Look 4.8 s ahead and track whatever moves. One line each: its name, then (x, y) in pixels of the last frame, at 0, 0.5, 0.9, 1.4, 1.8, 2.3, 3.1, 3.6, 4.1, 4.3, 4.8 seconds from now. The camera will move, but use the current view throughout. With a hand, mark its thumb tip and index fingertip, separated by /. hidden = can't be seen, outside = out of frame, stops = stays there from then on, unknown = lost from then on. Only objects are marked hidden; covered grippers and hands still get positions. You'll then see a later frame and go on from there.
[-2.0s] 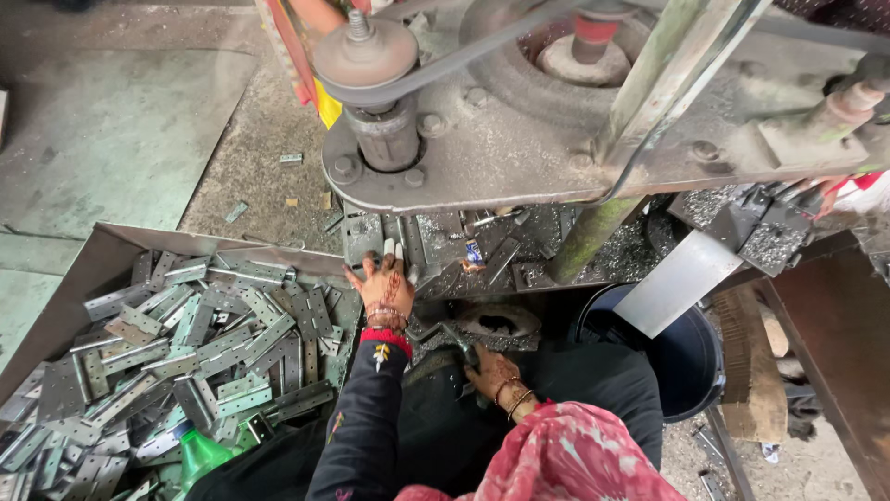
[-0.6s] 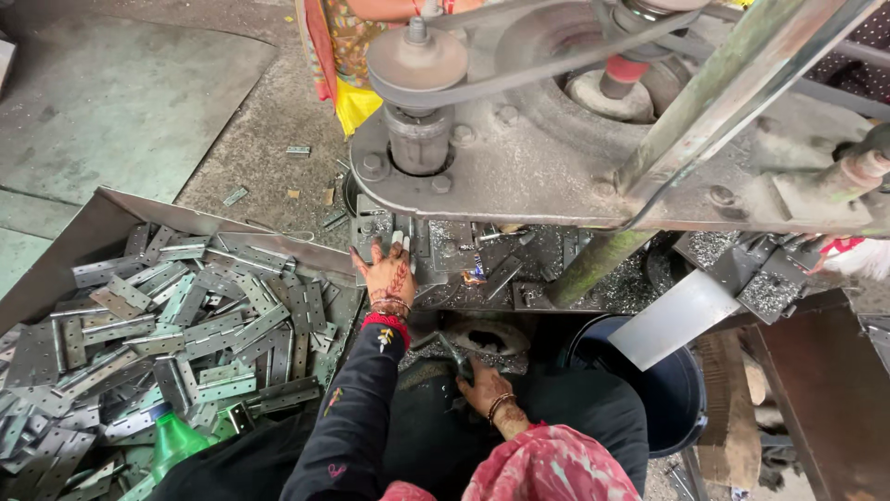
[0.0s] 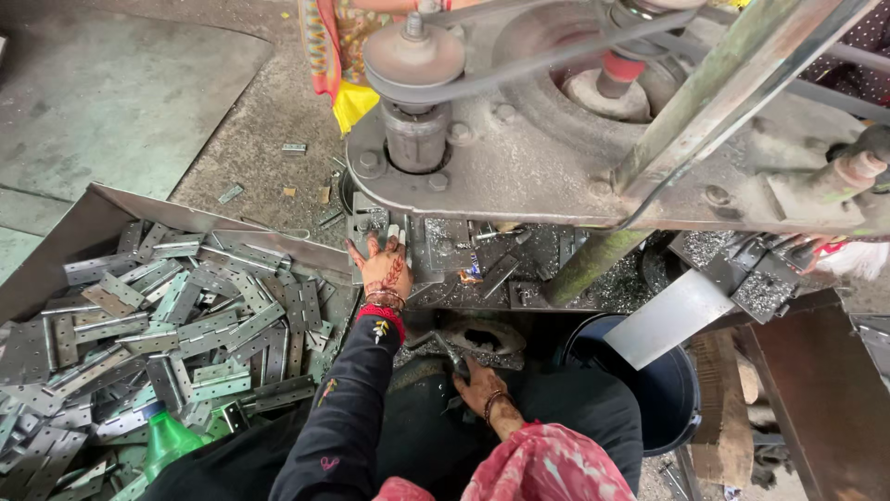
steel hinge: (396, 228) (395, 213) (389, 225) (401, 273) (401, 267) (418, 257) (392, 242) (391, 240) (393, 237) (388, 234) (388, 221)
left hand: (402, 268)/(401, 246) (402, 242)/(402, 226) (396, 265)/(394, 248) (400, 305)/(403, 285) (399, 275)/(392, 260) (386, 286)/(379, 249) (406, 294)/(398, 261) (404, 287)/(395, 254) (399, 285)/(398, 254) (396, 283)/(394, 253) (395, 258)/(394, 237)
right hand: (450, 375)/(463, 350) (451, 373)/(461, 355) (453, 369)/(463, 352) (452, 373)/(463, 356) (448, 316)/(461, 291) (444, 283)/(435, 266) (450, 389)/(461, 355) (451, 382)/(459, 351) stops

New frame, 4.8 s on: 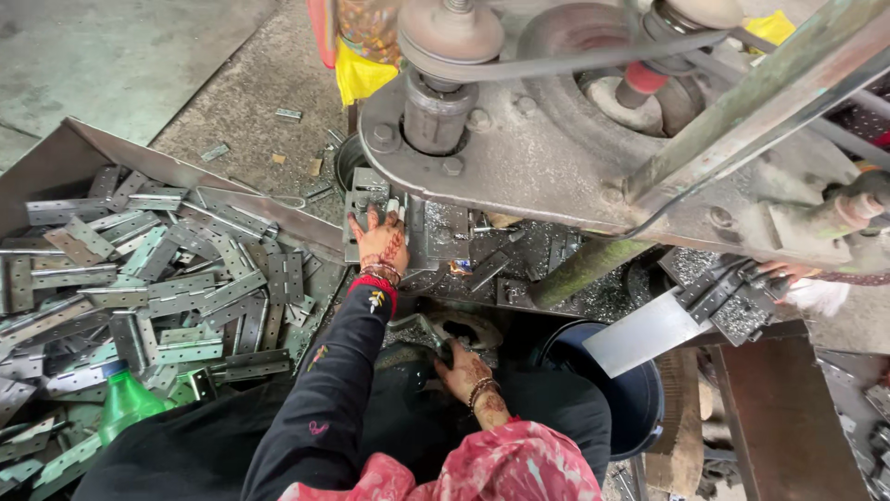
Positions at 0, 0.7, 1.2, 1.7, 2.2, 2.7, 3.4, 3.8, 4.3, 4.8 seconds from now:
steel hinge: hidden hidden hidden (248, 324) (261, 309) (269, 261) (395, 227) (391, 217) (391, 209) (394, 209)
left hand: (399, 242)/(400, 221) (402, 243)/(401, 222) (396, 263)/(393, 225) (286, 328)/(257, 303) (279, 324)/(248, 303) (287, 282)/(256, 249) (401, 270)/(400, 251) (396, 258)/(393, 243) (394, 247)/(395, 235) (395, 245)/(396, 226)

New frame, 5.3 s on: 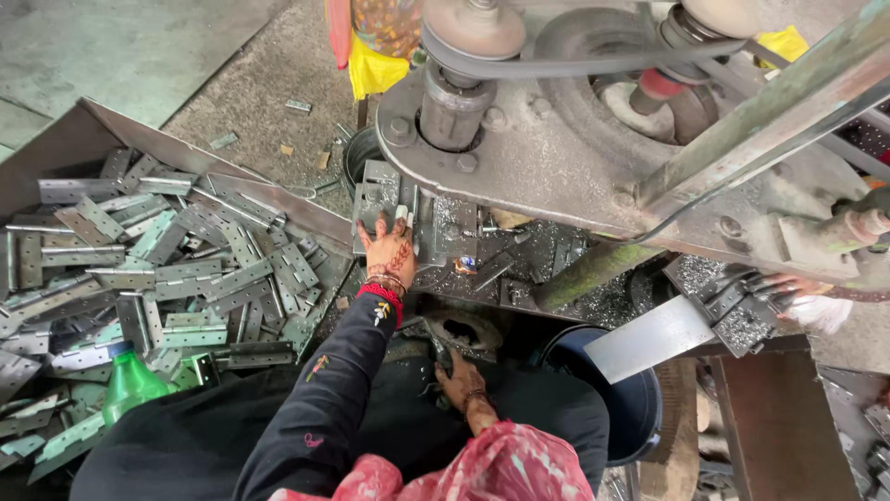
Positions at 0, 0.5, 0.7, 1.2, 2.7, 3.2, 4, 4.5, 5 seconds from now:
bent metal lever handle: (424, 323) (427, 324) (425, 328) (435, 314) (430, 318) (435, 309) (434, 325) (432, 324) (429, 308)
steel hinge: (406, 206) (411, 202) (410, 203) (416, 250) (416, 217) (420, 208) (415, 205) (412, 199) hidden
left hand: (408, 249)/(410, 227) (412, 238)/(410, 213) (411, 238)/(411, 221) (411, 283)/(420, 252) (414, 255)/(416, 235) (417, 250)/(421, 226) (414, 243)/(415, 219) (413, 235)/(414, 216) (373, 253)/(364, 225)

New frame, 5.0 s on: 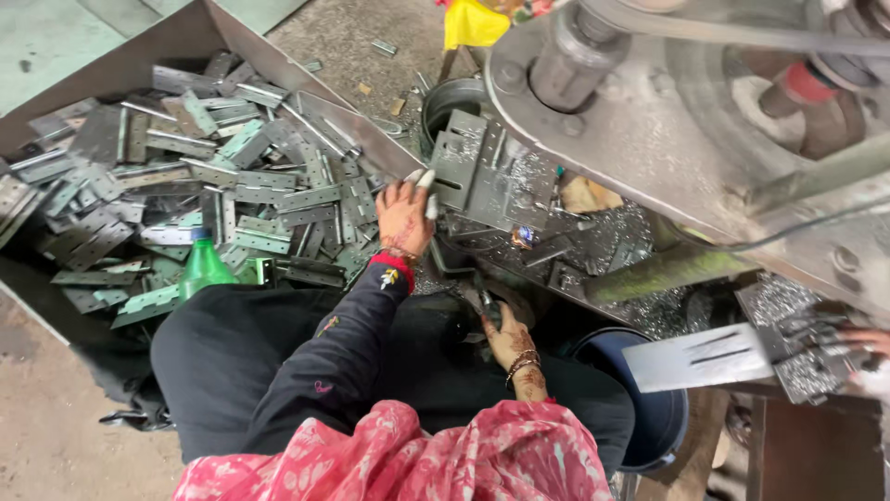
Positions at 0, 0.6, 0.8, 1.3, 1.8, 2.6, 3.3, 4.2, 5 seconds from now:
steel hinge: hidden (336, 219) (333, 213) (336, 194) (484, 198) (477, 171) (471, 171) (474, 166) (468, 157)
left hand: (430, 204)/(428, 173) (358, 236)/(332, 215) (352, 229)/(323, 210) (350, 204)/(317, 186) (471, 251)/(492, 223) (471, 221)/(471, 186) (458, 229)/(462, 200) (464, 199)/(470, 184) (461, 188)/(465, 172)

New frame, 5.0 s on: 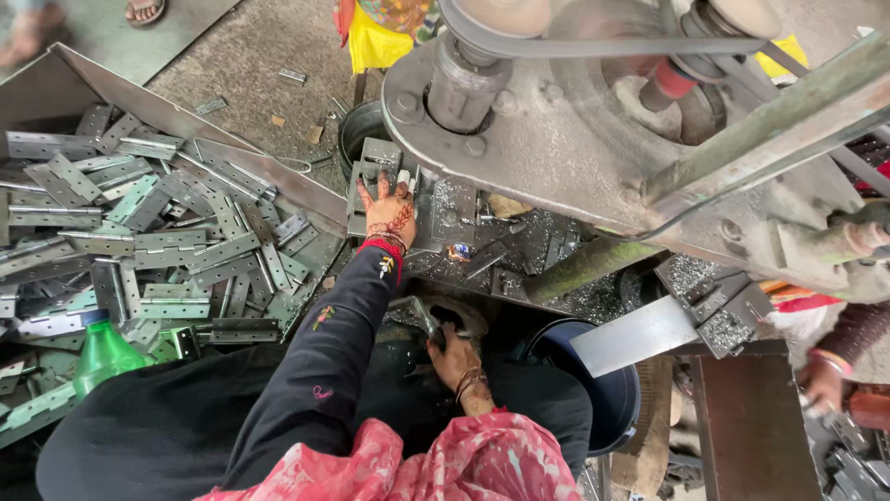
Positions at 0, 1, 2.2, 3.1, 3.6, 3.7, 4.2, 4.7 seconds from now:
steel hinge: (409, 178) (410, 234) (424, 221) (415, 192) (409, 180) (405, 179) (415, 183) (412, 173)
left hand: (406, 210)/(408, 193) (403, 277)/(402, 259) (411, 256)/(413, 234) (412, 227)/(415, 212) (407, 218)/(410, 199) (404, 219)/(405, 200) (409, 225)/(412, 203) (414, 213)/(414, 192)
right hand: (431, 344)/(448, 325) (436, 345)/(452, 326) (436, 281)/(436, 253) (436, 349)/(448, 324) (428, 355)/(439, 333) (428, 357)/(441, 335) (430, 351)/(445, 331) (431, 348)/(447, 324)

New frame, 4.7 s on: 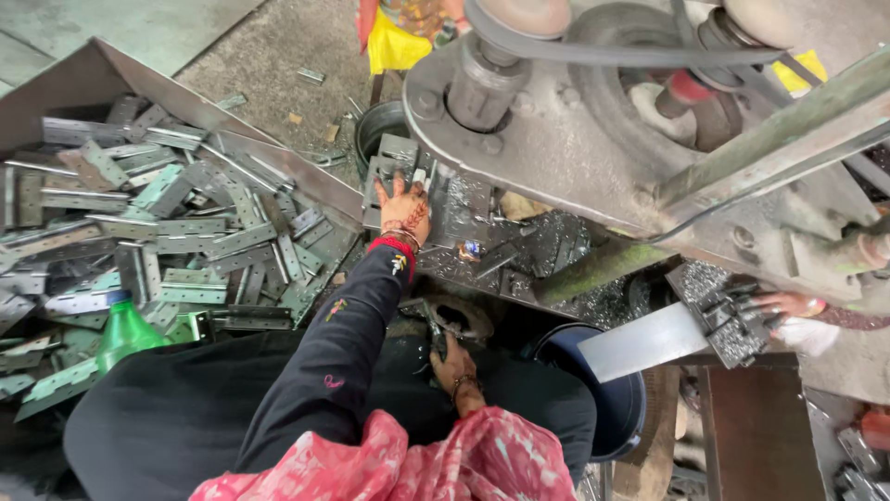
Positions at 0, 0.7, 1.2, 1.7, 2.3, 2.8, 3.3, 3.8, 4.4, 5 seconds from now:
steel hinge: hidden hidden hidden (297, 250) (298, 242) (301, 228) (438, 222) (433, 198) (431, 201) (421, 203)
perforated steel hinge: (239, 242) (232, 240) (191, 234) stops
left hand: (423, 215)/(424, 194) (285, 259)/(273, 230) (267, 241)/(268, 232) (295, 257)/(292, 240) (307, 264)/(309, 238) (310, 233)/(283, 212) (430, 259)/(433, 238) (432, 229)/(432, 215) (432, 239)/(429, 221) (414, 239)/(418, 222)

